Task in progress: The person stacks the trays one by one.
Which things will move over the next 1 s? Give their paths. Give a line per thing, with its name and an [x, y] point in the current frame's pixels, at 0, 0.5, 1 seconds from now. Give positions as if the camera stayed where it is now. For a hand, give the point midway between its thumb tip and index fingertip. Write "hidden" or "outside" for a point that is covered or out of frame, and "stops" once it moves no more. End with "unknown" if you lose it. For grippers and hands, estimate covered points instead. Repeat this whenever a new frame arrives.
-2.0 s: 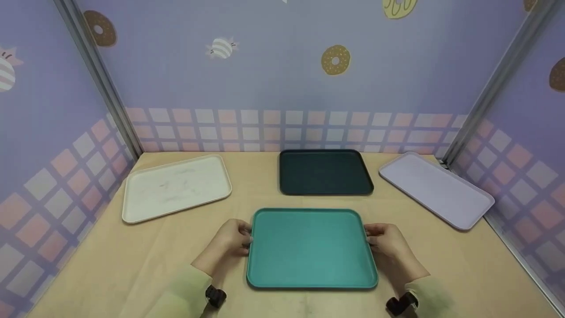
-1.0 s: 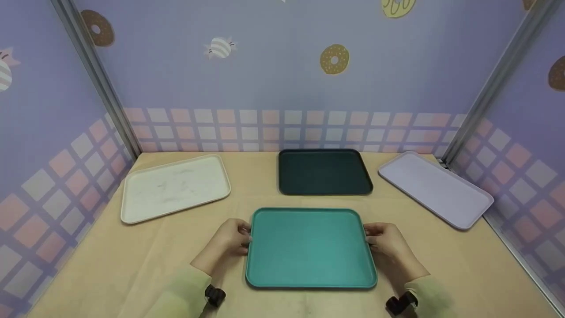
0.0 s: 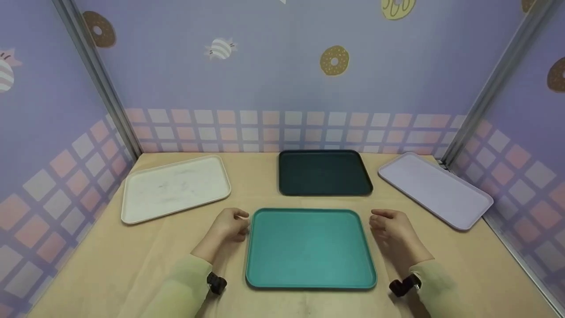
left hand: [246, 215] [253, 190] [268, 183]
right hand: [370, 211] [376, 190] [377, 179]

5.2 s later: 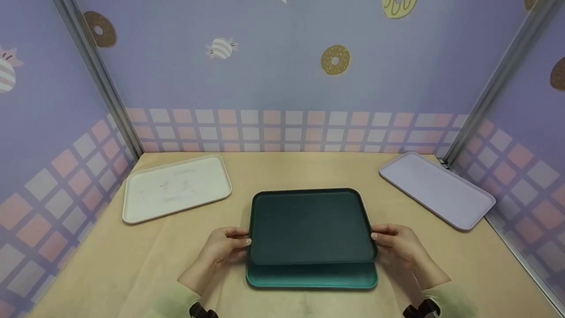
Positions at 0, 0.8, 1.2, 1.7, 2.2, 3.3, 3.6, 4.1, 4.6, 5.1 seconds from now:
dark green tray: [311, 226] [311, 244] stops
left hand: [247, 234] [247, 249] [247, 250] [247, 251] [247, 251] [247, 250] [246, 249] [214, 226] [165, 210] [133, 206]
right hand: [366, 228] [367, 248] [368, 251] [368, 252] [367, 251] [367, 246] [367, 245] [358, 215] [322, 191] [283, 180]

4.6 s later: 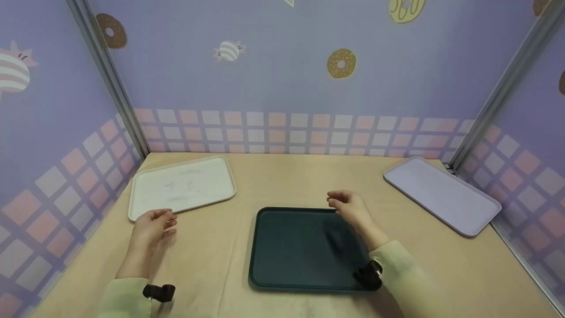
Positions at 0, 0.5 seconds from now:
left hand: [170, 209] [139, 204]
right hand: [326, 194] [287, 182]

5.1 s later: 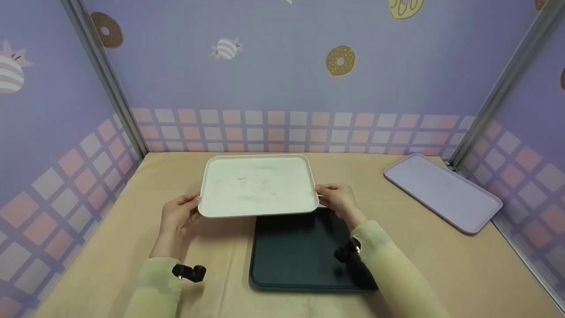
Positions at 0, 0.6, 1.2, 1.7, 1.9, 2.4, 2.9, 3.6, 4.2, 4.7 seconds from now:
white tray: [258, 185] [295, 195] [309, 209] [313, 220] [314, 226] [313, 236] [314, 242] stops
left hand: [200, 192] [233, 198] [246, 209] [249, 216] [249, 221] [249, 234] [250, 240] [251, 243] [251, 237] [253, 234]
right hand: [312, 185] [351, 196] [365, 213] [369, 221] [369, 227] [369, 236] [369, 241] [371, 246] stops

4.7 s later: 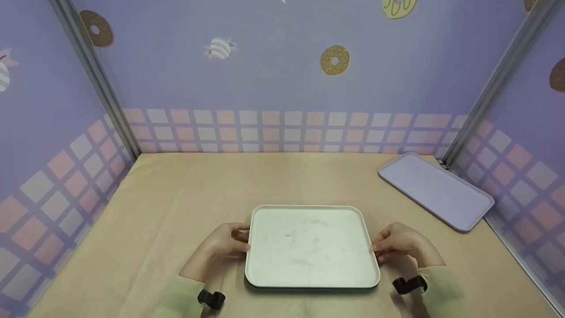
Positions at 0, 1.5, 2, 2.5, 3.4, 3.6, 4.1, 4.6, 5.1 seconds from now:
lavender tray: [436, 192] [436, 192] [437, 191] [437, 191] [435, 191] [434, 192] [425, 188] [406, 181] [372, 181]
left hand: [249, 236] [249, 236] [249, 236] [249, 236] [249, 235] [249, 235] [249, 236] [248, 236] [243, 221]
right hand: [367, 246] [469, 204] unknown

